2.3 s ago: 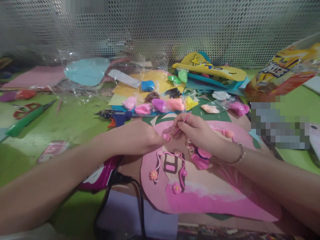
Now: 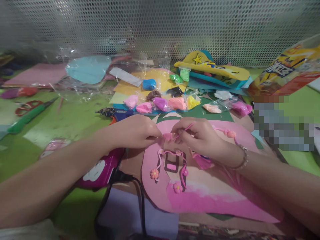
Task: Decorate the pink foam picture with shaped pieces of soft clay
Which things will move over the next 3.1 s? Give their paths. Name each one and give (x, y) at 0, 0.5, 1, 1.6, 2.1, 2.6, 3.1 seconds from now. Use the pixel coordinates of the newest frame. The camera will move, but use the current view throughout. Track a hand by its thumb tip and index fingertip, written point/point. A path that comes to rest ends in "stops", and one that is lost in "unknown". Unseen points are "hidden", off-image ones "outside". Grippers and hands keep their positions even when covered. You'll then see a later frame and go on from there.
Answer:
thin pink sculpting stick: (185, 130) (187, 126) (187, 126) (186, 128) (187, 133) (186, 137) (186, 145)
left hand: (157, 138)/(158, 144) (149, 135)/(166, 140) (159, 136)/(166, 139) (158, 136)/(166, 139) (151, 130)/(162, 131) (155, 143)/(150, 145) (159, 142)/(153, 144)
right hand: (183, 132)/(174, 137) (184, 129)/(178, 135) (185, 128)/(178, 133) (185, 127)/(177, 133) (182, 133)/(170, 137) (181, 137)/(166, 139) (174, 146)/(166, 145)

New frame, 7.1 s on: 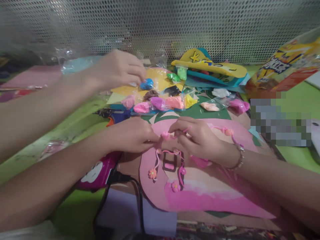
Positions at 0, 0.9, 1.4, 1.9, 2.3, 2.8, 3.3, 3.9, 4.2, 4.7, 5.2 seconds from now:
thin pink sculpting stick: (183, 132) (183, 131) (183, 132) (185, 131) (185, 130) (183, 131) (185, 130) (182, 120) (190, 100) (184, 114) (179, 126)
right hand: (180, 132)/(171, 137) (179, 132)/(172, 137) (180, 131)/(172, 137) (183, 130)/(174, 134) (182, 129)/(174, 135) (181, 131)/(174, 137) (182, 129)/(172, 135) (184, 122)/(170, 113) (181, 125)/(162, 110) (174, 126)/(163, 118) (174, 123)/(175, 129)

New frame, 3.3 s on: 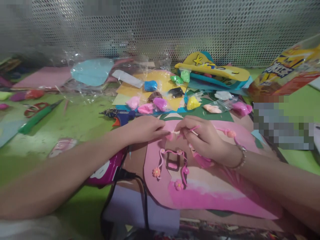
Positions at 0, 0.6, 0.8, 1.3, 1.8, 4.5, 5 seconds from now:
thin pink sculpting stick: (189, 130) (186, 121) (194, 102) (188, 115) (183, 127) hidden hidden
left hand: (171, 134)/(158, 135) (165, 126)/(166, 127) (174, 128)/(170, 136) (167, 121)/(157, 134) (159, 129)/(163, 132) unknown
right hand: (186, 130)/(176, 135) (187, 123)/(174, 114) (185, 126)/(167, 111) (178, 127)/(168, 118) (178, 124)/(179, 130) (281, 191)/(267, 175) (277, 190)/(265, 175)

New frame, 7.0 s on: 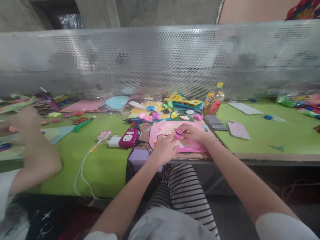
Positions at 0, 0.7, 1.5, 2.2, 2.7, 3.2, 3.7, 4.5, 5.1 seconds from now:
right hand: (182, 133)/(175, 131) (180, 130)/(175, 131) (182, 129)/(178, 132) (184, 132)/(181, 131) (186, 135)/(185, 133) (187, 124)/(185, 122) (184, 126)/(183, 126) (180, 133)/(178, 131) (182, 126)/(181, 126)

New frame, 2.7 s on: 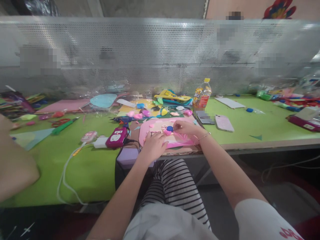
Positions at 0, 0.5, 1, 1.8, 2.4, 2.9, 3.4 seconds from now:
right hand: (176, 131)/(175, 130) (177, 120)/(174, 119) (174, 123)/(173, 123) (170, 129)/(168, 128) (172, 123)/(171, 123) (172, 123)/(175, 128) (167, 139)/(164, 136)

